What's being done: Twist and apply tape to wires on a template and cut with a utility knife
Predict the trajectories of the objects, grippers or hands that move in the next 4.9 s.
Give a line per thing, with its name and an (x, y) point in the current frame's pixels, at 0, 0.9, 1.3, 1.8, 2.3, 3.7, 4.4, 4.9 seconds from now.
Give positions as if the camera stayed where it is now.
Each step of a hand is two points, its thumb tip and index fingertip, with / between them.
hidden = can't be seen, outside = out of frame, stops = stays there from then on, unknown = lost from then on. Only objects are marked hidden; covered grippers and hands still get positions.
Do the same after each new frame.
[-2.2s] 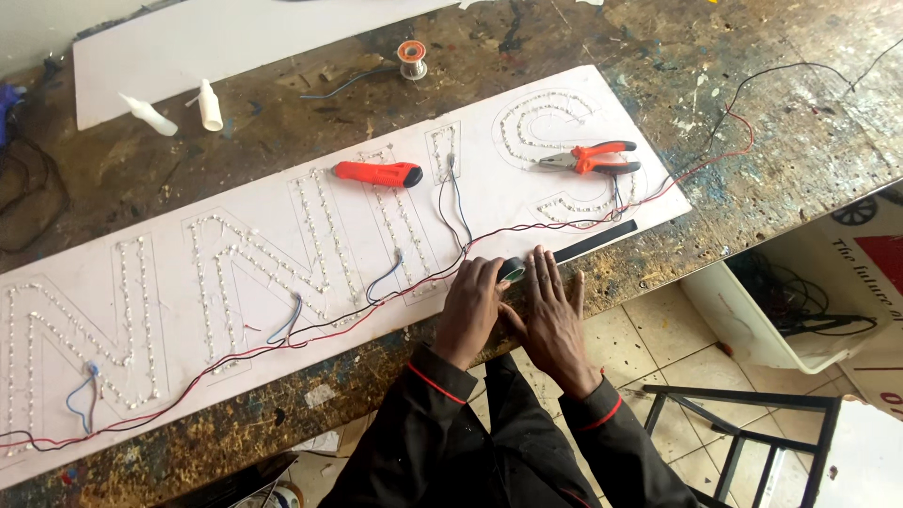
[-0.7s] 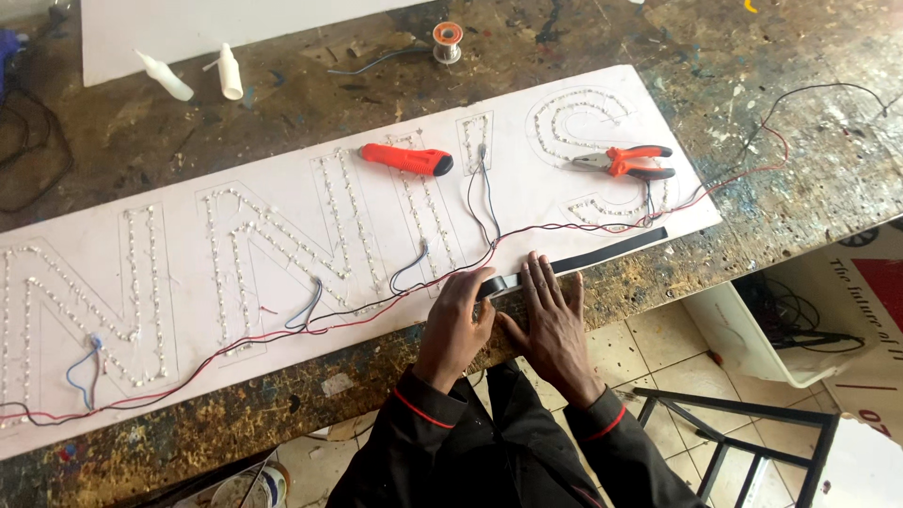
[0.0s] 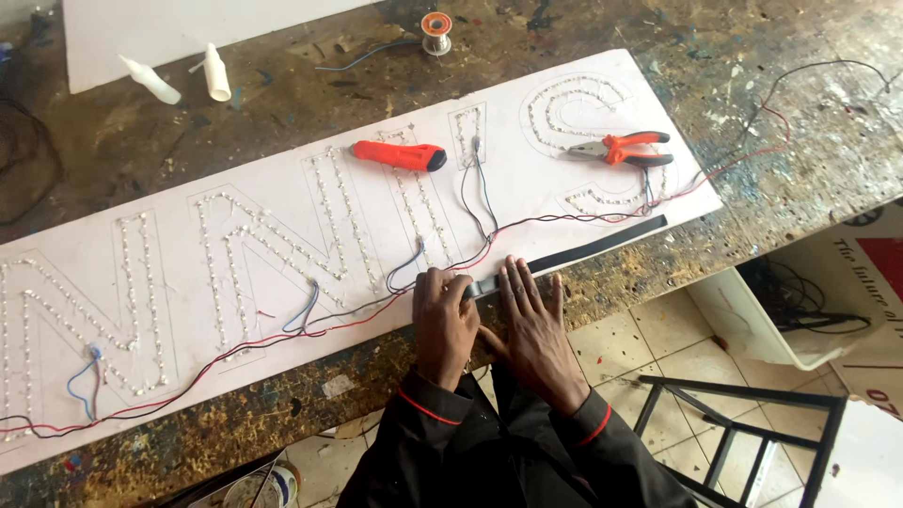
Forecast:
black electrical tape roll: (467, 291) (445, 292) (415, 307) (420, 308) (399, 318) (353, 326) (327, 332) (300, 343)
left hand: (464, 296)/(469, 288) (446, 302)/(435, 274) (411, 315)/(419, 286) (418, 317)/(408, 287) (382, 322)/(395, 295) (335, 327)/(352, 316) (307, 325)/(314, 351) (285, 342)/(287, 368)
right hand: (472, 331)/(500, 272) (435, 359)/(457, 287) (432, 358)/(461, 284) (403, 383)/(436, 301) (402, 386)/(427, 300) (370, 397)/(385, 309) (343, 401)/(360, 314) (333, 402)/(348, 323)

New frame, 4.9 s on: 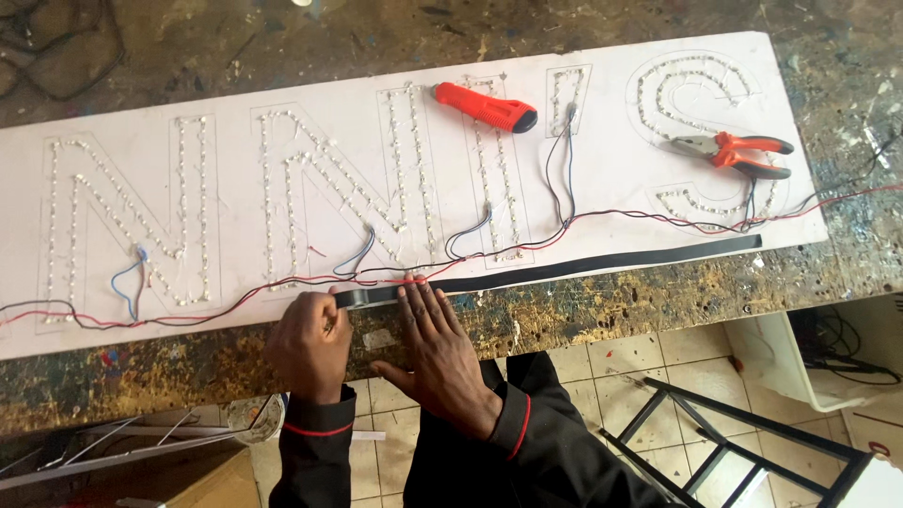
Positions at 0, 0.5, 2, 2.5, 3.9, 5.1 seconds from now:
black electrical tape roll: (346, 299) (343, 305) (286, 315) (264, 317) (200, 331) (178, 329)
left hand: (330, 294)/(330, 322) (336, 299)/(330, 307) (296, 304)/(289, 318) (275, 317)/(261, 313) (199, 324)/(174, 304) (182, 322)/(134, 316)
right hand: (371, 365)/(398, 289) (345, 378)/(369, 295) (332, 396)/(318, 301) (298, 405)/(278, 309) (263, 410)/(240, 317) (211, 435)/(203, 326)

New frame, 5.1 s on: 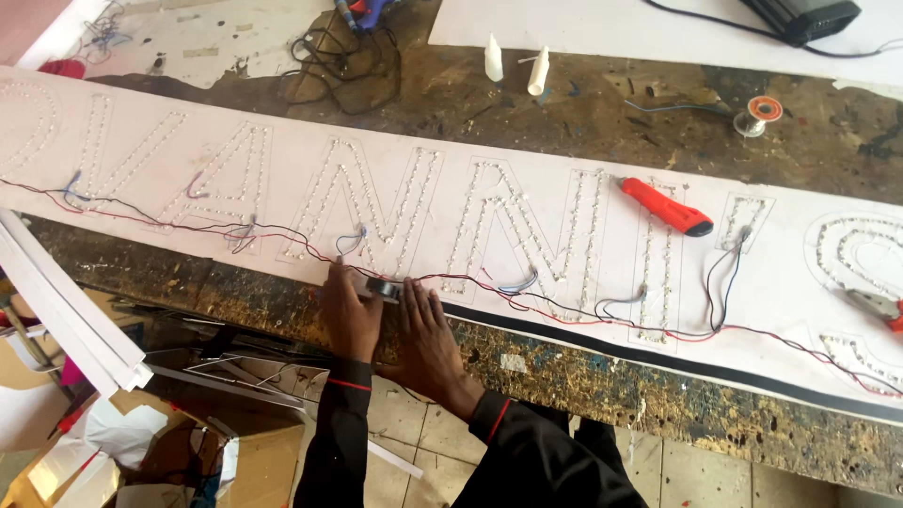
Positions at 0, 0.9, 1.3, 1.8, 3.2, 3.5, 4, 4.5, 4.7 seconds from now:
black electrical tape roll: (381, 286) (362, 287) (341, 280) (329, 272) stops
left hand: (376, 284)/(352, 266) (360, 283)/(356, 262) (338, 276)/(323, 255) (317, 270)/(320, 254) (543, 355)/(547, 325) (566, 365)/(566, 331) (632, 381)/(641, 349) (675, 400)/(693, 362) (678, 383)/(701, 350)
right hand: (369, 377)/(398, 291) (358, 365)/(377, 284) (345, 368)/(369, 284) (345, 364)/(366, 281) (504, 372)/(510, 332) (559, 369)/(565, 329) (627, 370)/(633, 338) (682, 387)/(689, 353) (701, 368)/(696, 345)

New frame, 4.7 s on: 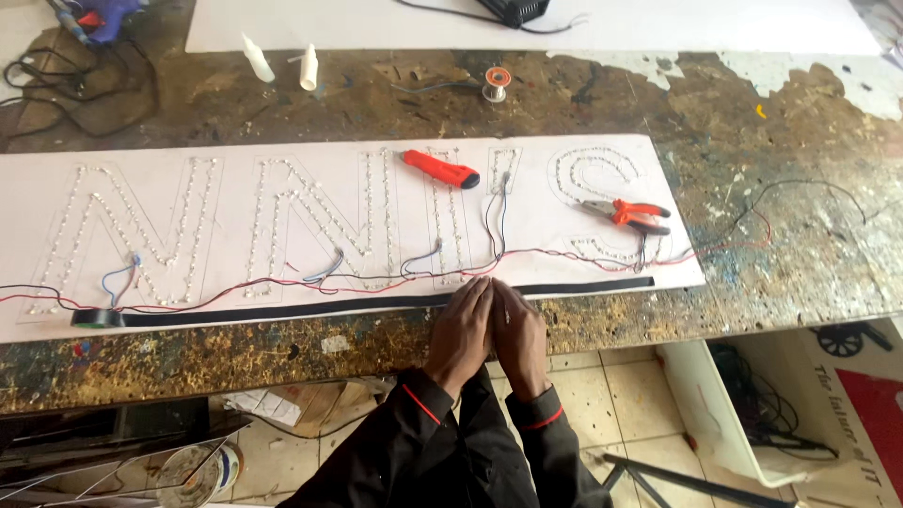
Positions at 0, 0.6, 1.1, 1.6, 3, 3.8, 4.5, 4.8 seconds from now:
red utility knife: (442, 169) (443, 165) (491, 200) (591, 254) (613, 254) (622, 247) (610, 241) (612, 238)
left hand: (486, 319)/(494, 285) (461, 214)/(447, 190) (458, 221)/(441, 197) (573, 331)/(572, 293) (608, 306)/(604, 266) (600, 297)/(613, 267) (586, 279)/(602, 256) (585, 284)/(602, 261)
right hand: (495, 299)/(488, 281) (453, 182)/(452, 159) (500, 213)/(487, 207) (580, 275)/(595, 249) (604, 277)/(614, 255) (611, 273)/(617, 259) (598, 261)/(604, 249) (600, 263)/(604, 251)

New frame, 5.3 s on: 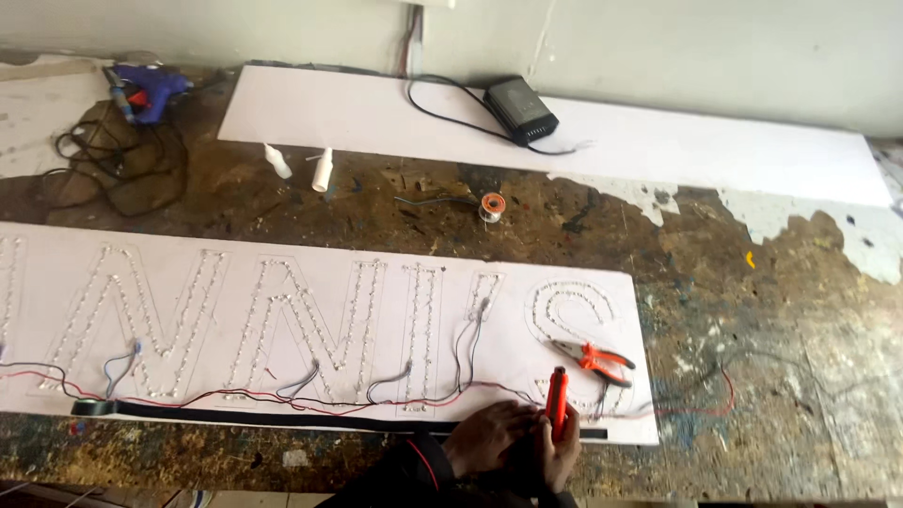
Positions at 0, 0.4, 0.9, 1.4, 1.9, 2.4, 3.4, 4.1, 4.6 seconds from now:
left hand: (520, 448)/(543, 425) (532, 430)/(550, 414) (519, 450)/(545, 426) (527, 448)/(545, 424) (520, 448)/(544, 426) (520, 450)/(541, 425) (513, 448)/(540, 425) (521, 450)/(543, 425) (524, 447)/(542, 430)

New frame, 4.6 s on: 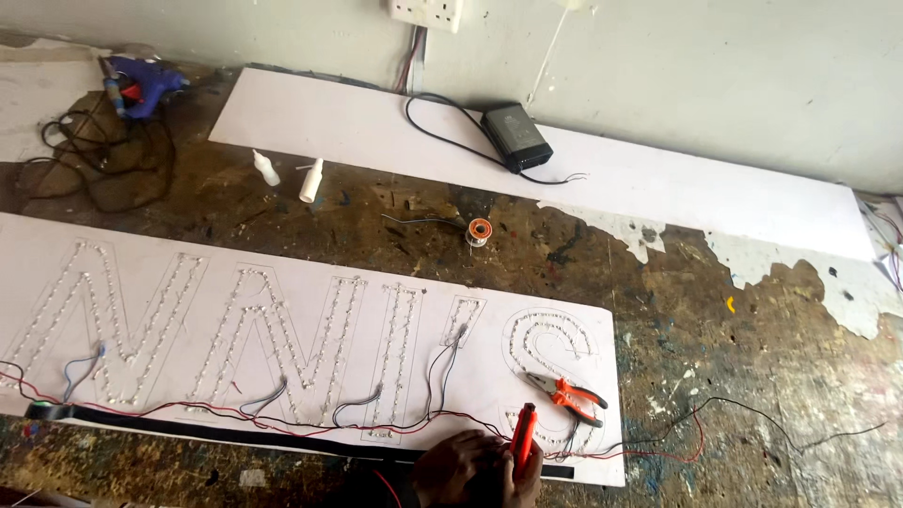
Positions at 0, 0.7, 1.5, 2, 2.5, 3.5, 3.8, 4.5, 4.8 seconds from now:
red utility knife: (523, 439) (519, 430) (531, 480) outside outside (534, 503) outside outside outside
left hand: (488, 479)/(508, 463) (490, 461)/(500, 453) (497, 476)/(506, 461) (516, 470)/(523, 464) (517, 476)/(517, 469) (501, 488)/(519, 463) (502, 494)/(520, 465) (513, 498)/(520, 461) (502, 492)/(508, 459)
right hand: (509, 453)/(519, 440) (509, 446)/(521, 426) (520, 504)/(530, 468) outside outside/(546, 496) outside/(547, 474) outside/(533, 478) outside/(535, 493) outside/(520, 484)

